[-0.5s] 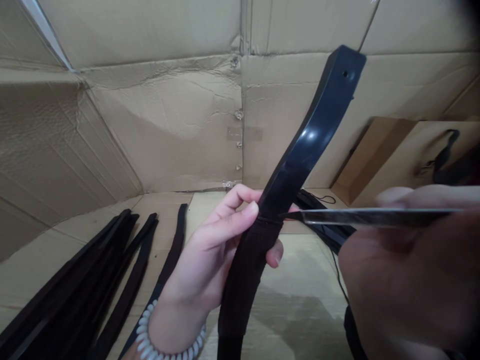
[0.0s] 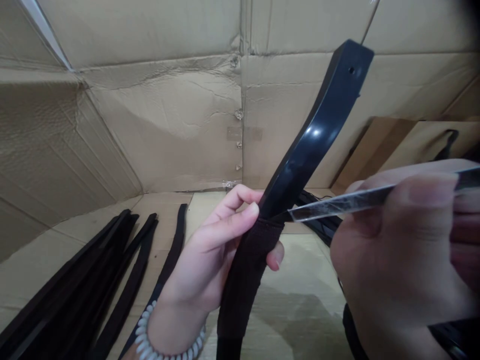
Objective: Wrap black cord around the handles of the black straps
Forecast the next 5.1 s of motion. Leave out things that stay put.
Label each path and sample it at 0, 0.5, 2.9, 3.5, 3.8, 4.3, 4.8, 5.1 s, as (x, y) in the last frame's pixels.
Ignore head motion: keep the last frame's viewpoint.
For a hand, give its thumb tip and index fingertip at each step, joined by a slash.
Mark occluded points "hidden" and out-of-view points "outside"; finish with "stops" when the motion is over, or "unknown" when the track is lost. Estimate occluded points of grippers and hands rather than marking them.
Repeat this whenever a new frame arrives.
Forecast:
black strap with cord-wrapped handle: (271, 218) (269, 218) (262, 214) (264, 215) (263, 216) (263, 217) (257, 214) (255, 213)
flat metal blade tool: hidden (364, 180) (316, 149) (352, 153) (324, 164) (305, 174) (328, 195) (315, 216)
left hand: (261, 209)/(262, 211) (263, 206)/(266, 209) (253, 200)/(253, 206) (256, 204)/(255, 206) (258, 207)/(257, 210) (260, 199)/(265, 208) (255, 191)/(264, 184) (256, 194)/(262, 175)

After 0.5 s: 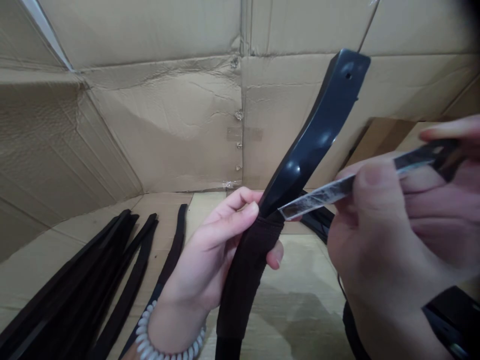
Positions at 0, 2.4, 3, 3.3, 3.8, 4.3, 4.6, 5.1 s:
black strap with cord-wrapped handle: (270, 218) (262, 214) (264, 215) (263, 216) (263, 217) (257, 214) (255, 214) (236, 209)
flat metal blade tool: (364, 181) (316, 150) (352, 154) (324, 165) (305, 175) (328, 195) (315, 217) (272, 235)
left hand: (264, 206)/(266, 209) (254, 201)/(254, 206) (257, 205)/(256, 207) (259, 207)/(258, 210) (261, 200)/(266, 208) (256, 192)/(265, 184) (257, 194)/(263, 175) (231, 200)/(256, 179)
right hand: (368, 157)/(416, 128) (298, 149)/(339, 115) (349, 135)/(397, 103) (324, 143)/(363, 115) (312, 146)/(335, 134) (345, 166)/(351, 156) (298, 185)/(306, 175) (245, 208)/(253, 197)

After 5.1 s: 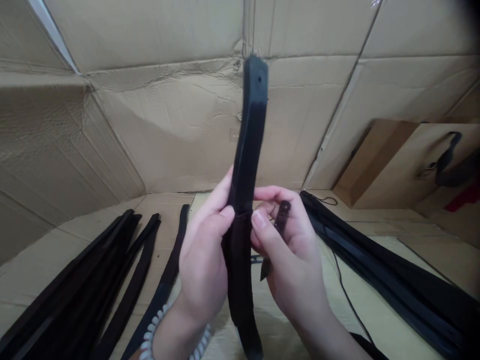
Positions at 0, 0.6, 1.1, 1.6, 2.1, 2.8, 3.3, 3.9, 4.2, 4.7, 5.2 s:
black strap with cord-wrapped handle: (241, 210) (248, 208) (249, 208) (265, 204) (245, 209) (246, 205) (245, 203) (240, 219) (241, 219) (249, 226) (259, 228)
flat metal blade tool: (276, 235) (267, 252) (267, 252) (276, 274) hidden hidden (264, 238) hidden hidden hidden (335, 202)
left hand: (237, 201)/(261, 181) (240, 207)/(281, 194) (239, 208)/(282, 194) (253, 217)/(265, 173) (234, 201)/(270, 189) (241, 201)/(265, 182) (241, 198)/(259, 172) (238, 202)/(261, 182) (239, 199)/(259, 183) (242, 195)/(275, 196) (250, 202)/(298, 205)
right hand: (251, 209)/(258, 198) (248, 224)/(243, 198) (245, 225)/(242, 201) (263, 229)/(268, 230) (256, 232)/(255, 228) (256, 220)/(249, 224) (253, 213)/(252, 224) (251, 221)/(249, 227) (255, 227)/(246, 234) unknown

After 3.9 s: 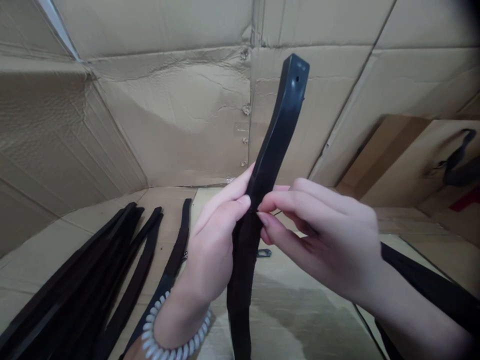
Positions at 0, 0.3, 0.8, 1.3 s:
black strap with cord-wrapped handle: (253, 210) (254, 210) (265, 217) (276, 219)
left hand: (252, 193)/(277, 171) (253, 189)/(276, 173) (258, 185)/(295, 185) (267, 192)/(321, 195)

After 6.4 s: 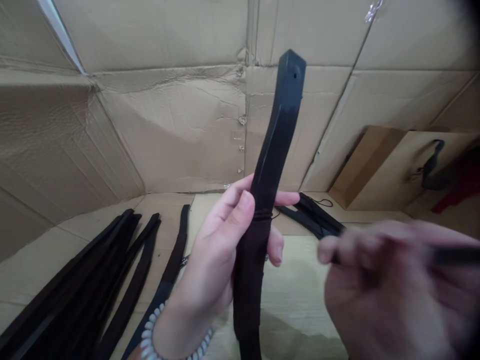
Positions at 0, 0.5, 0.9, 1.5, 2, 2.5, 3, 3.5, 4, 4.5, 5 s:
black strap with cord-wrapped handle: (260, 213) (259, 196) (237, 202) (254, 200) (254, 210) (263, 206) (266, 210) (267, 209) (262, 207) (264, 207) (267, 206)
flat metal blade tool: (405, 255) (280, 200) (251, 216) (273, 224) (294, 235) (306, 234) (314, 240) (316, 251) (313, 249) (312, 253) (307, 263)
black cord: hidden hidden hidden hidden (243, 209) (247, 202) (250, 207) (248, 211) (243, 211) (245, 211) (253, 218)
left hand: (253, 184)/(275, 179) (247, 189)/(248, 204) (226, 177)/(220, 175) (242, 182)/(254, 176) (232, 196)/(235, 240) (232, 197)/(255, 205) (235, 211)/(252, 223) (227, 208)/(252, 211) (226, 203)/(244, 222) (227, 211)/(249, 224) (240, 215)/(252, 226)
right hand: (379, 231)/(380, 240) (257, 199)/(254, 215) (228, 221)/(223, 217) (243, 219)/(245, 230) (273, 231)/(252, 255) (269, 232)/(266, 188) (277, 239)/(269, 211) (270, 246)/(270, 193) (263, 241)/(265, 184) (262, 241)/(270, 180) (256, 256)/(284, 185)

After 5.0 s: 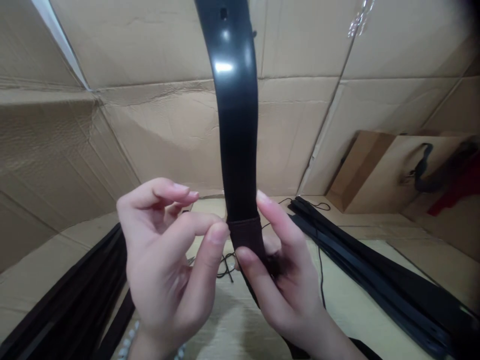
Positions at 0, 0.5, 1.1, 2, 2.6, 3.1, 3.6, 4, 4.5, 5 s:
black strap with cord-wrapped handle: (244, 215) (239, 211) (253, 216) (232, 232) (235, 223) (261, 234) (265, 232) stops
flat metal blade tool: (275, 265) (284, 272) (299, 283) hidden hidden (360, 240) (329, 233) (331, 232) (333, 230) (331, 227)
black cord: (230, 226) (232, 230) (227, 236) hidden hidden hidden hidden hidden hidden hidden
left hand: (219, 223)/(229, 233) (223, 232)/(233, 237) (209, 214)/(219, 193) (226, 244)/(218, 212) (239, 223)/(231, 224) (266, 234)/(254, 239) (271, 236)/(258, 243) (272, 239)/(257, 244) (270, 239)/(253, 242) (268, 235)/(255, 243)
right hand: (237, 260)/(253, 197) (234, 267)/(230, 224) (240, 279)/(244, 235) (231, 279)/(237, 199) (232, 263)/(246, 191) (422, 207)/(355, 219) (365, 188)/(303, 224) (420, 188)/(303, 223) (387, 193)/(317, 229) (367, 198)/(304, 227)

